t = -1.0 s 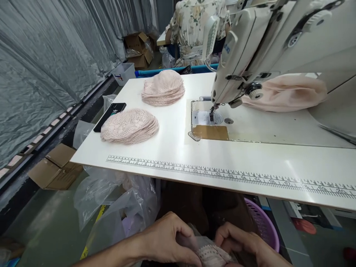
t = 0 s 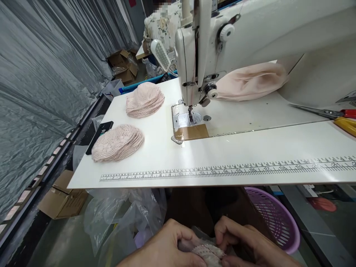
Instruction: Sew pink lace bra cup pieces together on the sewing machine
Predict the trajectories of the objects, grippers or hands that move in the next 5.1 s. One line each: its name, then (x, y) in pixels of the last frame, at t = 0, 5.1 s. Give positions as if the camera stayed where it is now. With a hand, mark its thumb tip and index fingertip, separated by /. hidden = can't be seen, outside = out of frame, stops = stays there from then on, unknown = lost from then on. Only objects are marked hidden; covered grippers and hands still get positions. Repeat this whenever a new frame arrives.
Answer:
pink lace cup piece with sheer mesh lining: (206, 252) (216, 258)
left hand: outside/(203, 262) (232, 263)/outside
right hand: (224, 259)/(219, 252) (254, 232)/(253, 247)

